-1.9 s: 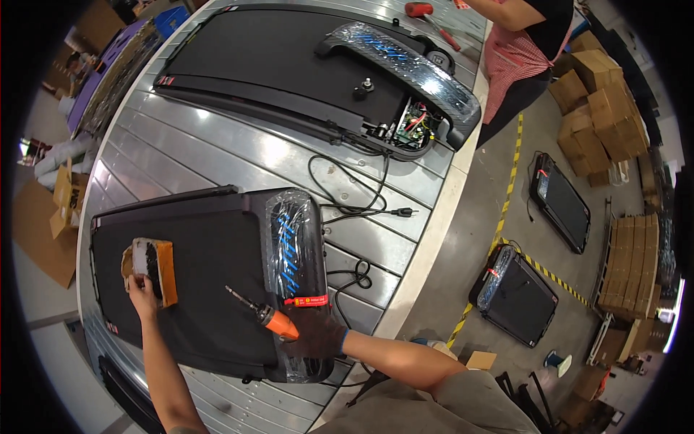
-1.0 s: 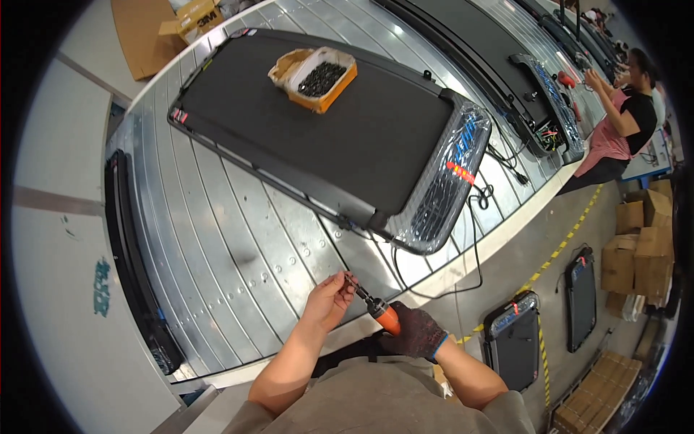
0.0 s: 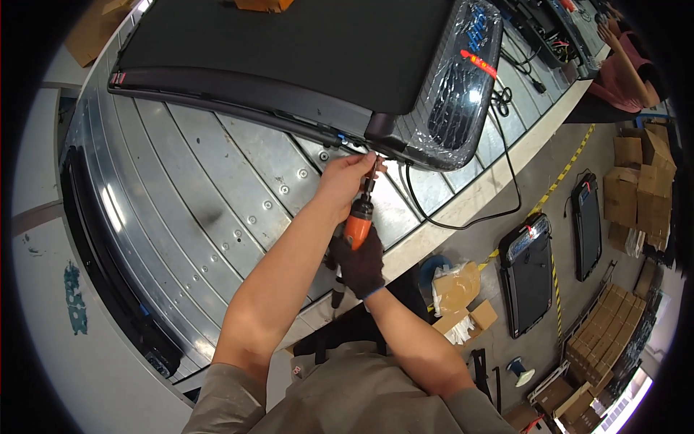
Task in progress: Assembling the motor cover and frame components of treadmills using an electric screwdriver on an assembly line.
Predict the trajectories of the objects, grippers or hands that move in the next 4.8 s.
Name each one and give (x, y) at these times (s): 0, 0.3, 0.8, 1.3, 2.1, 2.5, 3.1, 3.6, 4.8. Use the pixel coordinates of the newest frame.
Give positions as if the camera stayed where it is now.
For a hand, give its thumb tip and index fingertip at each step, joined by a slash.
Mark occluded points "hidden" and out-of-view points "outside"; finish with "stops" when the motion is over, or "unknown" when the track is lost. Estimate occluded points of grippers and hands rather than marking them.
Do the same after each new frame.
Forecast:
orange electric screwdriver: (358, 226) (360, 230) (363, 248) (366, 261) (422, 249) (491, 204) (455, 222) (421, 247) (332, 244)
orange cardboard box of screws: (264, 4) (264, 4) (264, 4) (264, 4) (266, 64) (294, 109) (315, 61) stops
left hand: (374, 154)/(380, 161) (377, 150)/(385, 158) (386, 184)/(379, 193) (500, 175)/(494, 123) (279, 108)/(281, 104) (285, 143)/(281, 138) (272, 123)/(269, 124) (364, 209)/(369, 207) (278, 216)/(280, 209)
right hand: (330, 242)/(346, 232) (331, 240)/(347, 232) (329, 253)/(345, 238) (349, 301)/(345, 286) (402, 259)/(412, 248) (470, 213)/(479, 200) (439, 239)/(451, 219) (417, 269)/(427, 242) (341, 270)/(340, 241)

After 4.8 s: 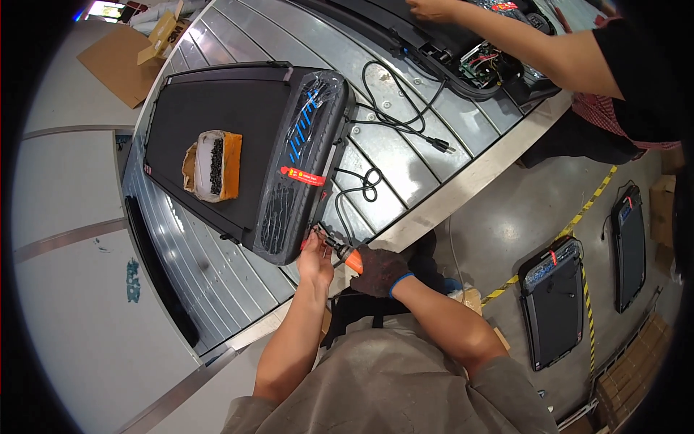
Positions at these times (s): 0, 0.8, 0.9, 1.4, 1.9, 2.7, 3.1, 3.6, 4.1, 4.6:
orange electric screwdriver: (354, 259) (394, 275) (421, 271) (483, 266) (464, 257) (407, 265) (364, 251) (366, 258) (384, 265) (377, 250)
left hand: (313, 232)/(316, 226) (336, 228)/(316, 204) (341, 222)/(326, 203) (314, 177)/(311, 177) (300, 175)/(301, 178) (343, 238)/(351, 238) (318, 218)/(326, 212) (320, 235)/(327, 234) (332, 236)/(309, 204) (333, 237)/(305, 207)
right hand: (357, 282)/(363, 256) (393, 294)/(403, 270) (414, 292)/(425, 266) (468, 283)/(486, 265) (449, 279)/(468, 251) (404, 292)/(413, 262) (361, 273)/(376, 246) (366, 278)/(377, 252) (388, 285)/(394, 260) (383, 271)/(386, 248)

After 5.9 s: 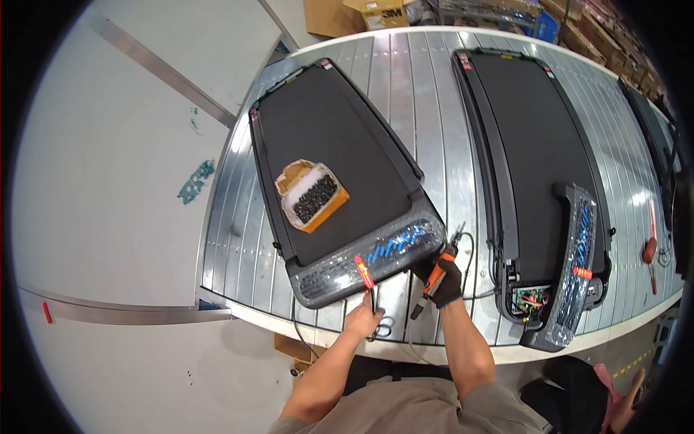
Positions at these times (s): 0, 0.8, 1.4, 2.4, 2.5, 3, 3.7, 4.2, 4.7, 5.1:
orange electric screwdriver: (438, 273) (505, 318) (511, 345) (424, 325) (423, 327) (448, 320) (393, 335) (387, 337) (427, 331) (369, 323)
black treadmill: (336, 184) (336, 184) (336, 184) (336, 184) (336, 184) (336, 184) (292, 195) (246, 226) (264, 230) (247, 206)
black power cord: (377, 325) (281, 263) (236, 253) (236, 253) (236, 253) (236, 253) (236, 253) hidden hidden hidden
black power cord: (468, 266) (468, 266) (468, 266) (468, 266) (468, 266) (409, 280) (459, 279) stops
left hand: (379, 314)/(365, 292) (290, 197)/(292, 179) (356, 238)/(354, 236) (369, 283)/(378, 284) (372, 289)/(379, 288) (398, 250)/(396, 246) (338, 372)/(345, 366) (247, 363)/(232, 377) (249, 344)/(247, 348) (274, 284)/(261, 272)
right hand: (440, 261)/(431, 250) (515, 309)/(504, 306) (504, 343)/(506, 335) (420, 349)/(428, 316) (422, 347)/(428, 318) (435, 338)/(447, 311) (404, 350)/(400, 329) (399, 354)/(391, 328) (435, 347)/(425, 320) (384, 337)/(372, 312)

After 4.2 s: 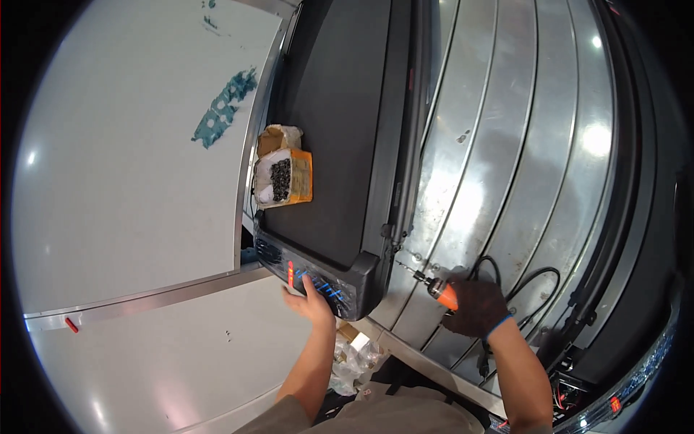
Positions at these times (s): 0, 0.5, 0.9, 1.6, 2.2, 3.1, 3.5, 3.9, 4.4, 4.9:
orange electric screwdriver: (446, 295) (481, 307) (435, 279) (420, 272) (420, 258) (490, 286) (518, 311) (546, 410) (625, 361) hidden
orange cardboard box of screws: (283, 175) (283, 175) (283, 175) (283, 175) (283, 175) (357, 124) (499, 80) (680, 219) hidden hidden
black treadmill: (331, 152) (350, 161) (349, 26) stops
plastic-wrapped black motor cover: (632, 385) (632, 385) (632, 385) (632, 385) (632, 385) (632, 385) (632, 385) (632, 385) (632, 385) (606, 418)
left hand: (303, 276)/(285, 285) (309, 259)/(306, 257) (351, 214)/(339, 196) (339, 208)/(325, 181) (343, 204)/(329, 179) (367, 135)/(352, 136) (518, 132)/(506, 129) (608, 214)/(602, 205) (464, 273)/(453, 251) (439, 343)/(447, 341)
right hand: (449, 317)/(453, 286) (482, 326)/(486, 294) (444, 300)/(443, 268) (428, 296)/(427, 264) (435, 277)/(434, 251) (481, 293)/(501, 269) (505, 320)/(521, 298) (523, 417)/(538, 400) (613, 351)/(623, 355) (644, 247)/(639, 233)

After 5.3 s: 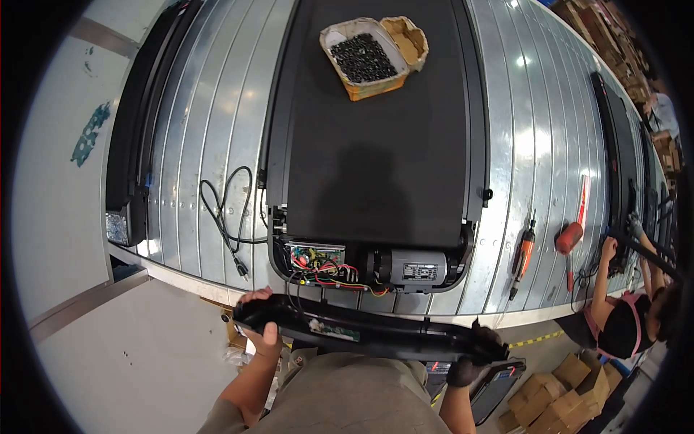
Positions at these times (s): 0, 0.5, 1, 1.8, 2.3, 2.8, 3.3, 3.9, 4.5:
orange electric screwdriver: (525, 254) (525, 254) (525, 254) (525, 254) (487, 270) (489, 233) (475, 242) (470, 242) (438, 268)
black treadmill: (377, 130) (377, 130) (377, 130) (375, 100) (368, 104) (456, 104) stops
plastic-wrapped black motor cover: (369, 334) (370, 310) (363, 301) (363, 243) (372, 253) (538, 229) stops
left hand: (273, 327)/(250, 291) (262, 298)/(244, 270) (225, 305)/(206, 275) (266, 210)/(249, 204) (281, 217)/(274, 215) (390, 223)/(369, 228) (367, 98)/(365, 95) (359, 92)/(356, 88) (345, 199)/(351, 201)
right hand: (468, 351)/(485, 329) (465, 334)/(495, 308) (456, 340)/(484, 319) (420, 224)/(455, 206) (471, 279)/(474, 272) (453, 243)/(457, 229) (424, 255)/(434, 241) (421, 251)/(423, 236) (375, 282)/(387, 254)

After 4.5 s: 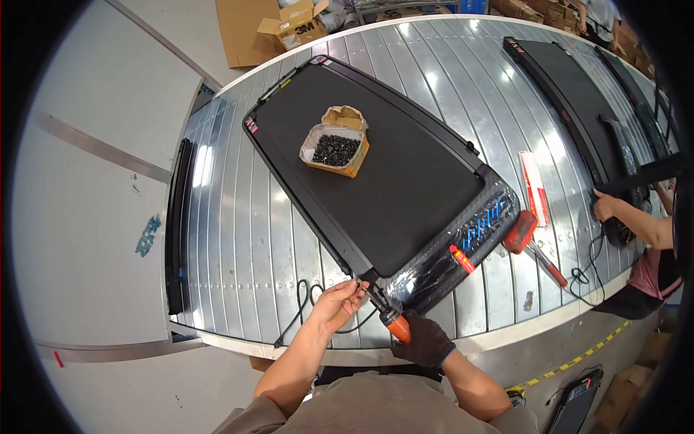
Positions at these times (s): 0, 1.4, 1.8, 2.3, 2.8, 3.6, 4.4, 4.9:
orange electric screwdriver: (397, 325) (336, 311) (364, 323) (379, 329) (371, 355) hidden (465, 372) (401, 355)
black power cord: (306, 304) (306, 304) (306, 304) (306, 304) (325, 303) (354, 232) stops
left hand: (352, 282)/(358, 282) (463, 280)/(462, 288) (473, 298)/(465, 306) (527, 322)/(540, 279) (312, 318)/(308, 311) (320, 160)/(323, 157) (365, 206)/(362, 204) (358, 292)/(360, 300)
right hand: (393, 349)/(404, 321) (387, 322)/(399, 315) (393, 336)/(398, 328) (378, 362)/(387, 354) (375, 356)/(386, 354) (504, 362)/(527, 353) (455, 382)/(479, 368) (383, 365)/(402, 346)

